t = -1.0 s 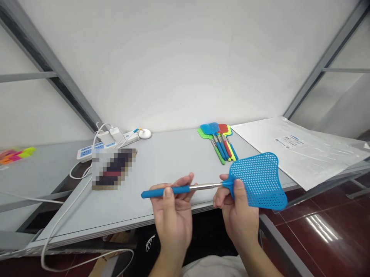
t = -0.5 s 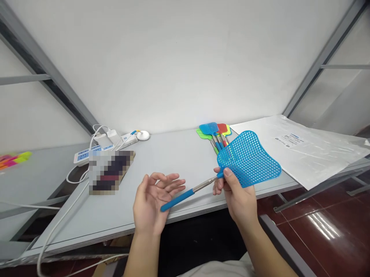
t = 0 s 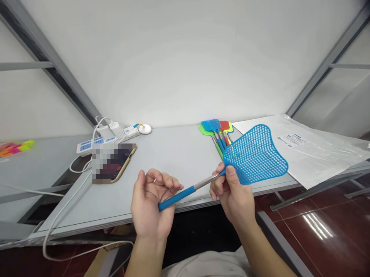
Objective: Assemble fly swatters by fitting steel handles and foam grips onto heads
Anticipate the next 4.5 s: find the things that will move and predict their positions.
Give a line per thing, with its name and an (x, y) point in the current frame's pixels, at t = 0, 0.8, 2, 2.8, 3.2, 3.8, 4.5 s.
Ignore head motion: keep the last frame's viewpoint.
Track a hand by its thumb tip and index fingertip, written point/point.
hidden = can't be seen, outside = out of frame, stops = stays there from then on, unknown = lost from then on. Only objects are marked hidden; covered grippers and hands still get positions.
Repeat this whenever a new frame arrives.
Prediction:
blue mesh swatter head: (256, 155) (263, 145) (215, 122) (225, 129) (214, 137) (204, 131) (194, 124)
steel swatter handle rod: (203, 183) (228, 181) hidden hidden hidden hidden hidden
blue foam grip: (176, 198) (218, 192) hidden hidden hidden hidden hidden
bunch of colorful fly swatters: (219, 135) (219, 135) (219, 135) (224, 141) (207, 148) (192, 148) (174, 135)
left hand: (144, 171)/(159, 183) (218, 187)/(221, 206) (224, 133)/(219, 129) (224, 152)/(228, 140) (204, 162)/(200, 143) (188, 155)/(188, 147) (174, 139)/(170, 133)
right hand: (228, 167)/(217, 171) (241, 160)/(233, 171) (238, 163)/(240, 157) (216, 177)/(211, 169) (223, 155)/(213, 136) (198, 154)/(196, 148) (176, 139)/(174, 135)

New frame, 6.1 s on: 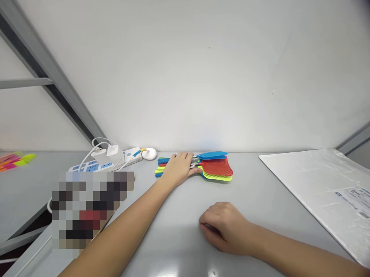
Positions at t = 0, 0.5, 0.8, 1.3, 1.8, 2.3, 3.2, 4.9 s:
blue mesh swatter head: (213, 155) (215, 164) (214, 163) (216, 165) (216, 168) (216, 170) (217, 163) (226, 189)
steel swatter handle rod: hidden hidden hidden hidden hidden (189, 166) hidden (205, 232)
blue foam grip: hidden hidden hidden hidden hidden (171, 165) hidden (186, 276)
bunch of colorful fly swatters: (198, 167) (199, 171) (198, 170) (199, 171) (199, 172) (198, 176) (200, 170) (193, 172)
left hand: (202, 168)/(194, 158) (205, 176)/(196, 166) (203, 174)/(194, 164) (204, 178)/(195, 165) (204, 183)/(199, 161) (203, 207)/(196, 213) (201, 172)/(195, 164) (216, 218)/(214, 223)
right hand: (206, 228)/(206, 233) (207, 230)/(207, 235) (208, 229)/(208, 234) (207, 229)/(206, 234) (212, 209)/(211, 214) (207, 217)/(214, 227) (208, 230)/(209, 233) (214, 203)/(220, 214)

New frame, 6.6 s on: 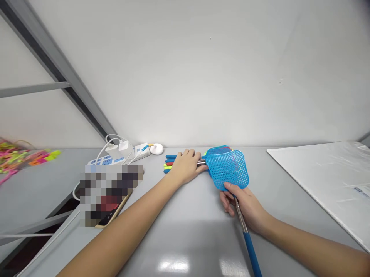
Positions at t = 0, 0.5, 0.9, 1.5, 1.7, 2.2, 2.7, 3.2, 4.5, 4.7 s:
blue mesh swatter head: (228, 169) (223, 170) (204, 190) (193, 194) (192, 188) (191, 188) (195, 191) (191, 204) (141, 191) (141, 191)
steel swatter handle rod: (241, 217) (236, 214) (240, 215) (230, 214) (227, 198) (223, 196) (225, 199) (222, 219) (222, 210) (222, 209)
blue foam grip: (252, 255) (245, 253) (280, 247) (264, 234) (267, 228) (273, 214) (263, 202) (256, 196) (257, 202) (257, 200)
left hand: (208, 166)/(200, 158) (205, 191)/(208, 172) (194, 188)/(205, 184) (189, 182)/(184, 180) (189, 172)/(182, 167) (189, 169)/(182, 168) (191, 173)/(189, 177) (195, 189)/(190, 202) (164, 201)/(159, 207) (162, 196)/(161, 202)
right hand: (223, 181)/(230, 202) (222, 182)/(229, 200) (218, 190)/(227, 211) (217, 207)/(229, 226) (221, 204)/(222, 212) (222, 196)/(222, 198) (218, 203)/(218, 199) (222, 214)/(216, 208) (219, 210)/(216, 209) (220, 210)/(216, 209)

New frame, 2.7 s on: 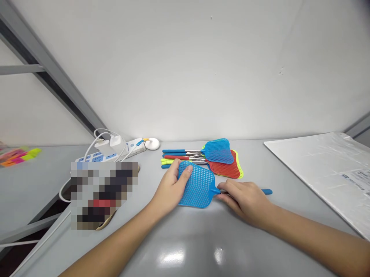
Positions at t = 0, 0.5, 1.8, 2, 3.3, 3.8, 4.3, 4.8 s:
blue mesh swatter head: (196, 185) (194, 199) (138, 189) stops
steel swatter handle rod: (227, 192) (224, 211) (223, 201) (224, 201) (205, 192) (213, 197) (199, 193) (185, 190)
blue foam grip: (265, 192) (257, 187) (258, 191) (258, 190) (222, 193) (222, 199) (221, 232) (264, 199)
left hand: (192, 167)/(189, 171) (197, 183)/(192, 196) (163, 197)/(158, 204) (161, 192)/(160, 198) (195, 192)/(188, 199) (210, 198)/(202, 195) (212, 249)/(198, 244) (172, 198)/(165, 209)
right hand: (220, 196)/(220, 192) (224, 206)/(217, 201) (220, 203)/(217, 202) (220, 203)/(217, 202) (220, 197)/(224, 201) (216, 194)/(231, 209) (220, 246)/(237, 256) (268, 204)/(265, 197)

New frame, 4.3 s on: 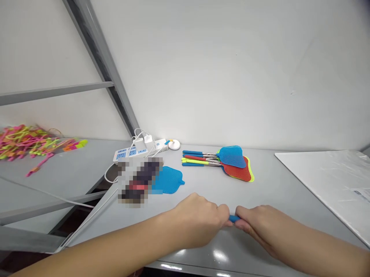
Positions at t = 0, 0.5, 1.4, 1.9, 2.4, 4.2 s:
steel swatter handle rod: (216, 187) (205, 183) (217, 186) (217, 188) (218, 188) (214, 187)
blue foam grip: (234, 219) (272, 200) (218, 192) (220, 193) (220, 192) (216, 191)
blue fly swatter with steel rod: (227, 155) (227, 155) (227, 155) (227, 155) (227, 155) (303, 224)
blue foam grip: (193, 152) (193, 152) (193, 152) (193, 152) (193, 152) (244, 232)
left hand: (228, 226)/(216, 222) (197, 185)/(189, 194) (213, 186)/(211, 183) (212, 189)/(211, 189) (213, 191)/(211, 189) (236, 235)/(223, 231)
right hand: (234, 225)/(248, 236) (277, 203)/(274, 198) (216, 188)/(215, 179) (228, 195)/(226, 190) (227, 195)/(225, 188) unknown

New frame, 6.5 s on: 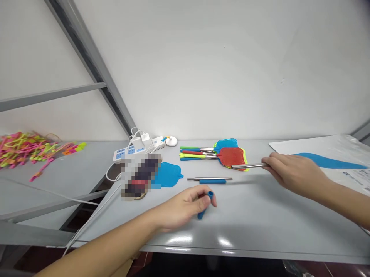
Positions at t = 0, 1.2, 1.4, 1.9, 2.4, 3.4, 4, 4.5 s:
blue fly swatter with steel rod: (306, 161) (280, 156) (284, 154) (285, 157) (285, 156) (212, 168) (206, 165) (213, 168)
blue foam grip: (205, 205) (214, 184) (214, 184) (213, 183) (214, 187) stops
left hand: (212, 197)/(211, 207) (206, 186)/(208, 182) (207, 186)/(208, 184) (209, 187)/(208, 184) (207, 179)/(205, 173) (206, 157)/(205, 157) (203, 155)/(202, 156) (195, 152)/(193, 146)
right hand: (267, 166)/(266, 168) (252, 158)/(249, 154) (252, 159)/(248, 156) (252, 161)/(247, 159) (252, 163)/(244, 163) (237, 158)/(234, 161) (234, 163)/(235, 153) (234, 171)/(230, 175)

